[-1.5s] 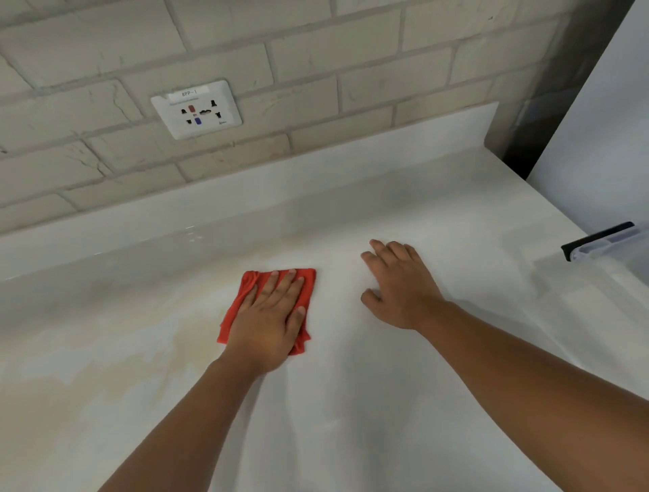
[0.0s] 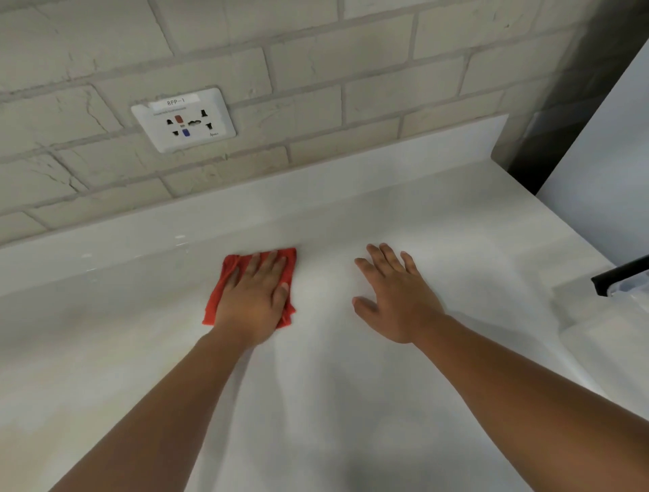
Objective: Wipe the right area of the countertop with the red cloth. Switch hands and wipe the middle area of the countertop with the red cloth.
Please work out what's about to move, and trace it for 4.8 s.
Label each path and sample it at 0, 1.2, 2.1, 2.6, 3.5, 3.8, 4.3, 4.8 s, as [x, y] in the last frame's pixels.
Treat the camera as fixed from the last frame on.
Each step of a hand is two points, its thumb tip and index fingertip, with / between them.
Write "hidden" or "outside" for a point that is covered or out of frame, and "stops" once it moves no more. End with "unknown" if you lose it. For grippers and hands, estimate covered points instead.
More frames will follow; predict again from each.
red cloth: [253, 289] [241, 297] [238, 263] [276, 304] [297, 444] [285, 482] [292, 480] outside
left hand: [282, 283]/[280, 256] [270, 289]/[273, 259] [268, 253]/[262, 230] [309, 296]/[305, 265] [311, 444]/[296, 388] outside/[261, 450] outside outside
right hand: [357, 295]/[360, 256] [335, 275]/[344, 246] [320, 265]/[329, 231] [325, 265]/[331, 234] [340, 443]/[315, 394] [293, 471]/[296, 446] outside/[254, 434] outside/[247, 474]

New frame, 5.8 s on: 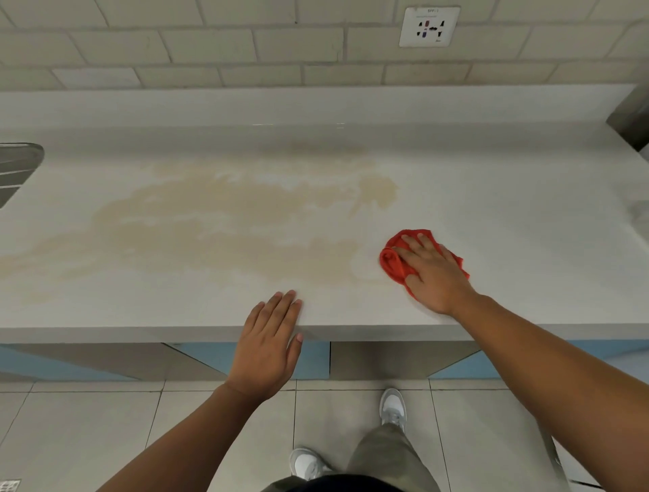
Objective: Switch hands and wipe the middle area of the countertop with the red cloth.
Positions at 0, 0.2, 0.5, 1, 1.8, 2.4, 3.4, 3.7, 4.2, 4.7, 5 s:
red cloth: [421, 262] [416, 256] [390, 277] [391, 257] [372, 263] [391, 243] [350, 272] [359, 282] [385, 264] [364, 245] [451, 266]
left hand: [298, 333]/[296, 300] [301, 333]/[296, 300] [300, 334]/[295, 302] [303, 335]/[296, 302] [301, 336]/[295, 302] [303, 334]/[296, 300] [299, 322]/[296, 300] [347, 274]/[342, 253] [422, 263]/[406, 236] [383, 233]/[354, 216] [473, 267]/[470, 243]
right hand: [409, 273]/[396, 246] [386, 256]/[389, 236] [369, 294]/[358, 270] [367, 267]/[359, 241] [352, 279]/[336, 254] [365, 252]/[356, 230] [331, 291]/[315, 264] [400, 266]/[388, 242] [459, 259]/[451, 248] [493, 242]/[481, 228] [511, 240]/[497, 226]

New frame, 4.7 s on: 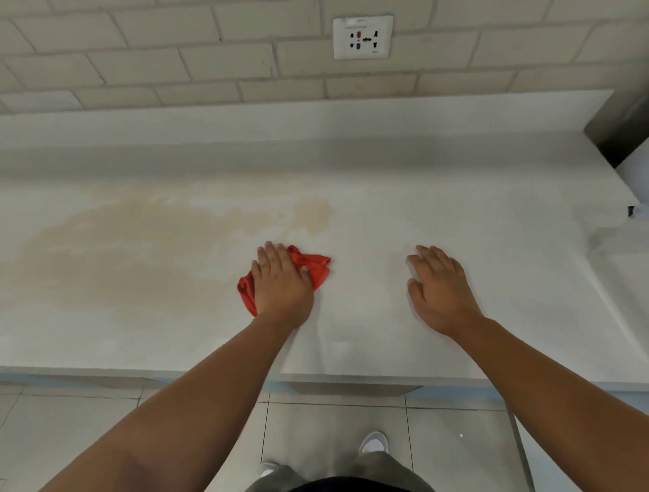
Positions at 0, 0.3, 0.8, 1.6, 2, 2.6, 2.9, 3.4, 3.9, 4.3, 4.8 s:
red cloth: [282, 279] [368, 306] [293, 249] [304, 241] [285, 221] [277, 221] [277, 227] [288, 229] [299, 216] [274, 202] [282, 192]
left hand: [301, 267]/[275, 247] [389, 309]/[392, 280] [317, 238]/[302, 218] [329, 239]/[324, 216] [310, 211]/[299, 194] [300, 213]/[295, 194] [295, 224]/[286, 206] [306, 238]/[312, 219] [320, 217]/[324, 203] [294, 197]/[295, 185] [298, 195]/[308, 183]
right hand: [414, 280]/[411, 261] [433, 280]/[431, 258] [375, 246]/[380, 225] [362, 233]/[371, 213] [362, 234]/[371, 212] [362, 233]/[370, 212] [362, 233]/[370, 211] [362, 232]/[370, 212] [361, 206]/[366, 194] [359, 203]/[367, 190] [359, 202]/[366, 186]

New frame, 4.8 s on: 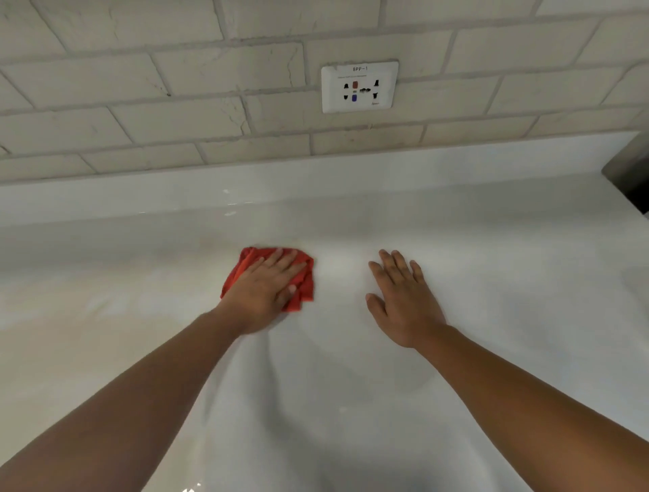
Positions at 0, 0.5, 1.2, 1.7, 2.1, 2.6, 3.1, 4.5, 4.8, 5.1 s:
red cloth: [270, 280] [287, 300] [299, 293] [304, 240] [305, 330] [357, 321] [347, 322] [319, 381] [276, 411] [268, 409]
left hand: [292, 286]/[301, 262] [314, 307]/[315, 275] [324, 290]/[318, 262] [330, 237]/[322, 215] [334, 334]/[331, 301] [390, 320]/[383, 286] [377, 315]/[361, 285] [151, 467]/[159, 430] outside outside
right hand: [373, 292]/[375, 261] [372, 292]/[374, 260] [371, 291]/[374, 257] [371, 291]/[374, 257] [379, 292]/[384, 253] [433, 357]/[431, 311] [465, 392]/[459, 341] [279, 393]/[298, 344] [247, 435]/[257, 371] [224, 426]/[246, 372]

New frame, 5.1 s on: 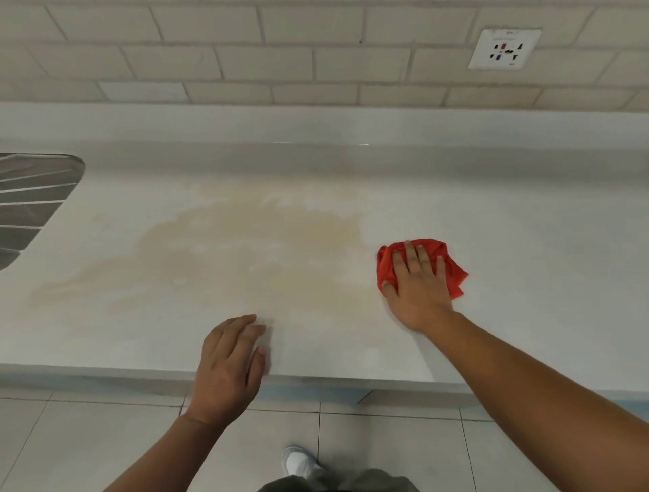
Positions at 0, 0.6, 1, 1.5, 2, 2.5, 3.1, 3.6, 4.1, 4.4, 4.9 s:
red cloth: [419, 273] [408, 302] [404, 324] [365, 337] [372, 302] [401, 304] [342, 343] [332, 345] [306, 342] [259, 358] [316, 356]
left hand: [257, 346]/[261, 330] [264, 356]/[258, 329] [264, 362]/[257, 335] [263, 362]/[258, 335] [264, 361]/[258, 334] [266, 359]/[259, 335] [276, 339]/[270, 324] [365, 359]/[362, 321] [340, 339]/[332, 306] [286, 362]/[288, 328] [344, 368]/[352, 333]
right hand: [386, 280]/[396, 251] [373, 312]/[378, 279] [382, 343]/[372, 305] [351, 368]/[332, 328] [340, 321]/[341, 286] [378, 320]/[370, 290] [346, 360]/[330, 321] [409, 344]/[401, 310] [405, 349]/[402, 304] stops

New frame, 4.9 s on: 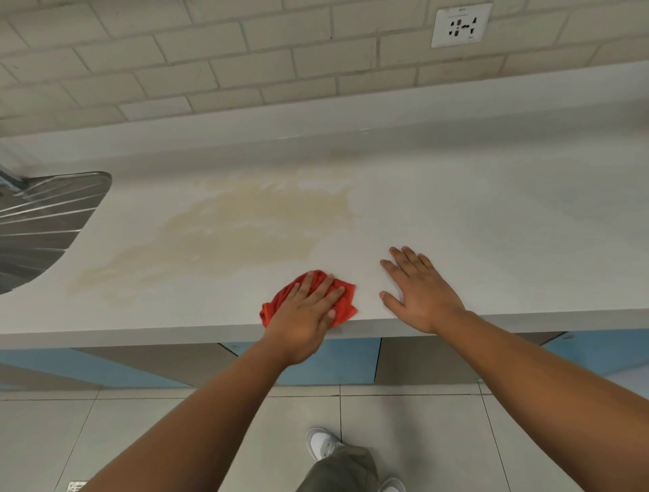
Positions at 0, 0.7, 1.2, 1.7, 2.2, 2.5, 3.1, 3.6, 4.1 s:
red cloth: [309, 302] [338, 251] [357, 240] [357, 211] [347, 196] [338, 210] [347, 194] [353, 175] [331, 160]
left hand: [333, 309]/[340, 283] [361, 246]/[366, 227] [377, 242]/[386, 226] [379, 203]/[376, 186] [368, 185]/[361, 170] [359, 207]/[359, 192] [368, 188]/[363, 175] [374, 167]/[369, 154] [349, 150]/[340, 140]
right hand: [384, 289]/[384, 257] [413, 241]/[408, 228] [413, 200]/[411, 194] [413, 202]/[412, 189] [413, 203]/[413, 189] [413, 206]/[414, 194] [399, 164]/[399, 160] [396, 167]/[399, 157] [396, 166]/[400, 154]

